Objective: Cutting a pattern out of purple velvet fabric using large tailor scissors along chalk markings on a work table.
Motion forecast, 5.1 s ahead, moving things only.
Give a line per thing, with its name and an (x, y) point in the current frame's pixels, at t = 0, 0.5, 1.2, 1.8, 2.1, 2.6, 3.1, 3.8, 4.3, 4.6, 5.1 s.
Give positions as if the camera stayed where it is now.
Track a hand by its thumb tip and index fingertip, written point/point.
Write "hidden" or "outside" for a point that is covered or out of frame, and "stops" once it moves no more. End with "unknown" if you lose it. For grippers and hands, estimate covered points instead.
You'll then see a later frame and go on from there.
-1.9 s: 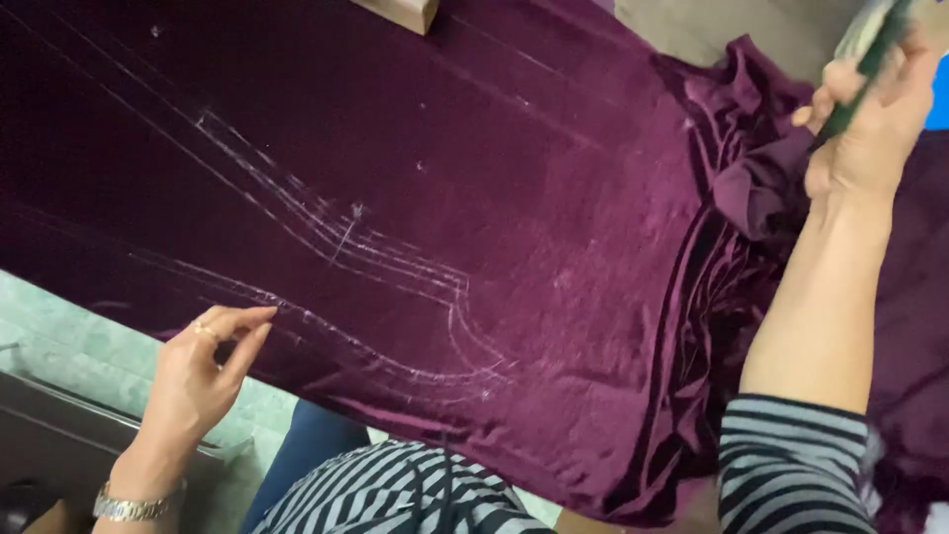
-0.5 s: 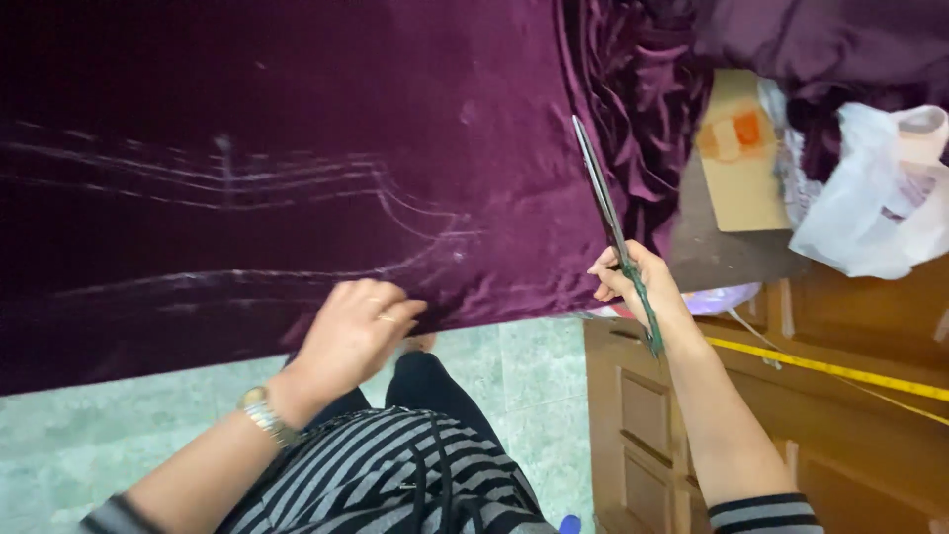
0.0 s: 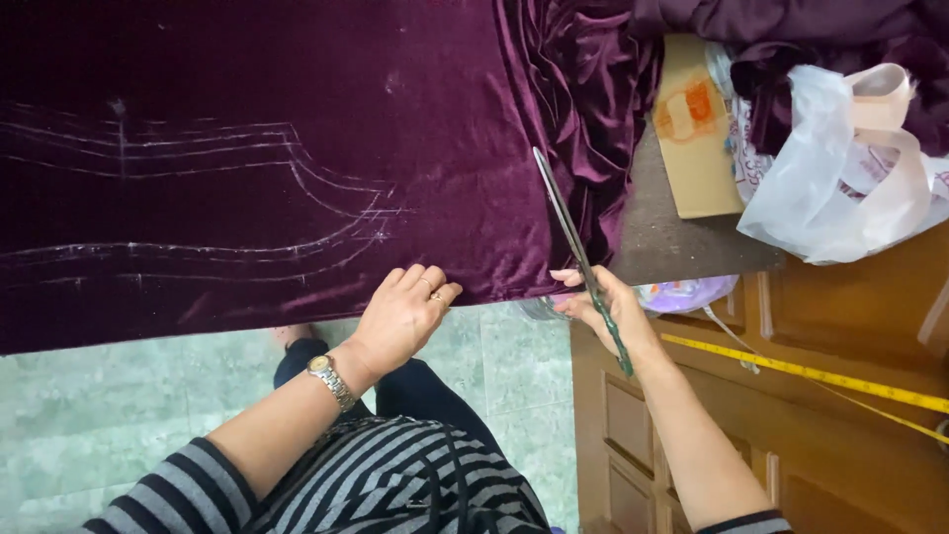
large tailor scissors with green handles: (583, 263) (582, 261) (445, 234) (454, 233) (470, 253) (432, 229) (397, 189) (423, 275) (418, 366) (409, 431) (392, 465)
purple velvet fabric with chalk markings: (289, 148) (247, 149) (134, 138) (134, 138) (134, 138) (134, 138) (134, 138) (134, 138) (134, 138) (134, 138) (165, 107)
left hand: (450, 303)/(450, 292) (451, 316)/(444, 307) (330, 408)/(339, 352) (336, 332)/(297, 263) (346, 343)/(323, 279) (377, 361)/(369, 299) (267, 327)/(229, 274) (231, 272)/(227, 217) (286, 286)/(308, 262) (293, 315)/(311, 285) (304, 320)/(298, 307)
right hand: (566, 304)/(566, 285) (566, 299)/(563, 285) (433, 265)/(430, 258) (441, 262)/(445, 259) (453, 280)/(458, 275) (420, 262)/(424, 271) (394, 226)/(404, 222) (403, 285)/(415, 304) (416, 370)/(398, 397) (417, 437)/(384, 446) (397, 465)/(365, 481)

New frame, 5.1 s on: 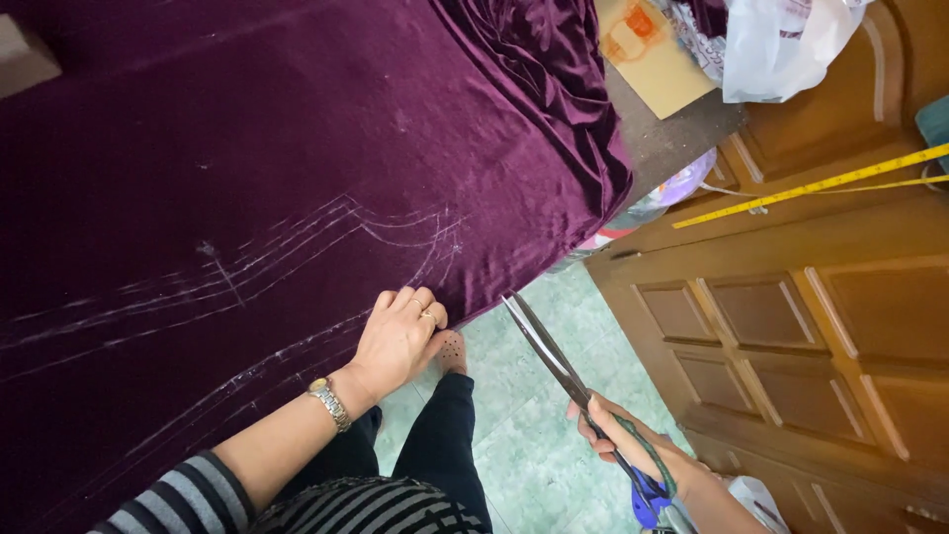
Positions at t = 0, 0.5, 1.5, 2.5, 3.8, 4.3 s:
large tailor scissors with green handles: (584, 400) (582, 405) (533, 361) (522, 344) (526, 339) (513, 317)
left hand: (449, 334)/(440, 325) (449, 322)/(437, 322) (441, 310)/(429, 250) (442, 308)/(429, 247) (439, 301)/(438, 248) (436, 310)/(437, 254)
right hand: (593, 395)/(567, 425) (585, 392)/(560, 420) (523, 359)/(538, 392) (511, 336)/(520, 375) (510, 335)/(534, 363) (495, 312)/(519, 344)

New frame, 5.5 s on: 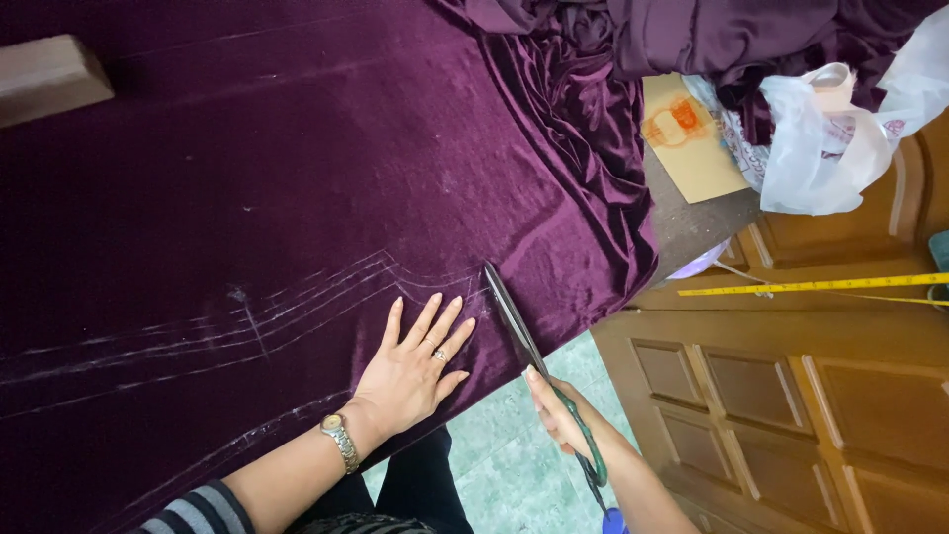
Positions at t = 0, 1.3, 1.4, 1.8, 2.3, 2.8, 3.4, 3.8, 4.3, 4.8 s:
large tailor scissors with green handles: (541, 374) (606, 263) (604, 259) (597, 255) (593, 240) (573, 222) (569, 215) stops
left hand: (467, 376)/(475, 320) (492, 322)/(443, 292) (493, 322)/(443, 292) (377, 372)/(304, 371) (475, 301)/(416, 284) (488, 295)/(417, 284) stops
right hand: (527, 363)/(544, 407) (611, 264)/(618, 288) (611, 262)/(617, 285) (608, 259)/(614, 282) (599, 237)/(606, 268) (584, 231)/(600, 239) (577, 226)/(601, 217) stops

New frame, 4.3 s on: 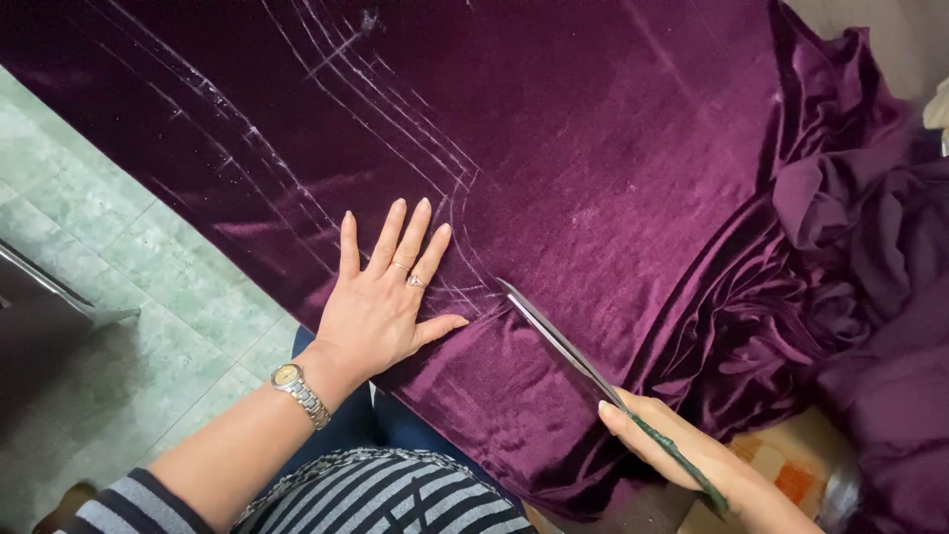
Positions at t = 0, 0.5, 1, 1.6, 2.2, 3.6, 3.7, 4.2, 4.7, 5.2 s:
large tailor scissors with green handles: (609, 393) (612, 397) (588, 382) (579, 390) (552, 375) (504, 369) (501, 366) (481, 368) (463, 363) (456, 369)
left hand: (468, 322)/(449, 225) (468, 321)/(449, 225) (467, 320)/(449, 223) (464, 322)/(444, 226) (422, 283)/(424, 172) (422, 270)/(425, 165) (421, 269)/(425, 160) (418, 261)/(423, 155) (409, 225)/(446, 133) (410, 224)/(445, 136)
right hand: (600, 408)/(615, 435) (597, 408)/(621, 436) (575, 392)/(544, 365) (615, 517)/(567, 409) (538, 387)/(546, 412) (484, 369)/(503, 409) (480, 368)/(496, 407) (462, 368)/(476, 415) (442, 358)/(443, 395) (435, 358)/(430, 394)

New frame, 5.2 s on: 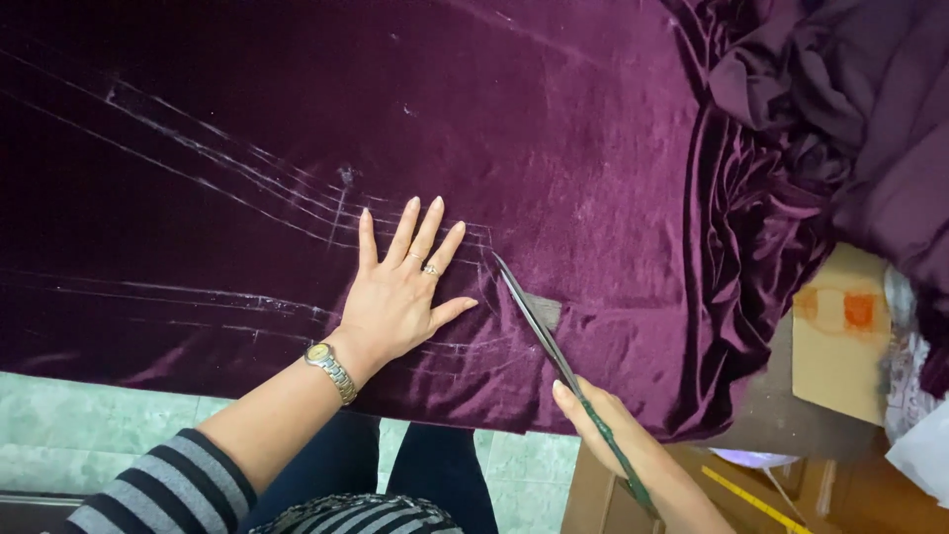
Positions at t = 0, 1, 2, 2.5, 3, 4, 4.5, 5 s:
large tailor scissors with green handles: (572, 383) (567, 382) (557, 399) (544, 391) (534, 382) (524, 378) (586, 368) (644, 309)
left hand: (477, 302)/(463, 223) (476, 306)/(464, 224) (474, 307)/(462, 226) (477, 304)/(465, 223) (476, 303)/(464, 223) (475, 304)/(463, 223) (475, 301)/(464, 223) (532, 339)/(504, 279)
right hand: (554, 385)/(564, 412) (550, 394)/(565, 421) (538, 391)/(533, 418) (524, 386)/(539, 423) (512, 377)/(520, 415) (502, 366)/(518, 407) (587, 381)/(588, 426) (628, 341)/(636, 348)

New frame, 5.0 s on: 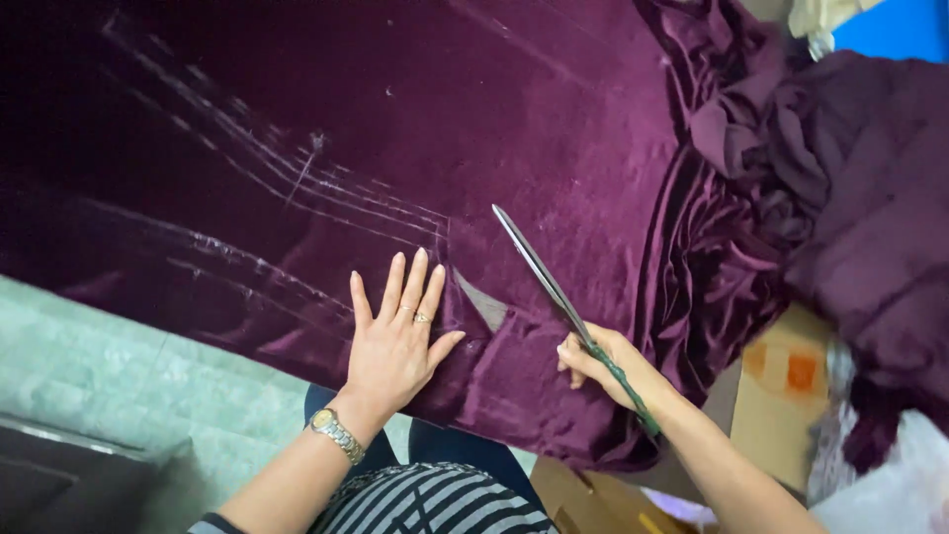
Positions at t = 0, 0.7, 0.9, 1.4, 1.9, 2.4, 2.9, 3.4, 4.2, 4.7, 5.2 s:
large tailor scissors with green handles: (580, 326) (593, 336) (586, 351) (609, 349) (646, 252) (601, 311) (588, 283) (582, 276) (572, 263) (573, 266) (564, 253)
purple velvet fabric with chalk markings: (400, 193) (400, 193) (427, 213) (415, 203) (394, 183) (394, 183) (387, 154) (391, 149) (388, 157) stops
left hand: (461, 333)/(443, 268) (541, 408)/(525, 352) (505, 450)/(507, 412) (554, 364)/(552, 367) (448, 308)/(407, 265) (467, 311)/(423, 267) (480, 289)/(471, 283) (490, 295)/(486, 257) (443, 289)/(384, 238) (456, 294)/(435, 251) (457, 294)/(438, 251)
right hand: (557, 355)/(566, 364) (576, 366)/(564, 370) (573, 382)/(562, 388) (593, 390)/(569, 367) (623, 281)/(633, 290) (618, 337)/(601, 349) (593, 284)/(596, 324) (587, 275)/(589, 314) (570, 267)/(582, 301) (569, 266)/(584, 302) (563, 260)/(582, 291)

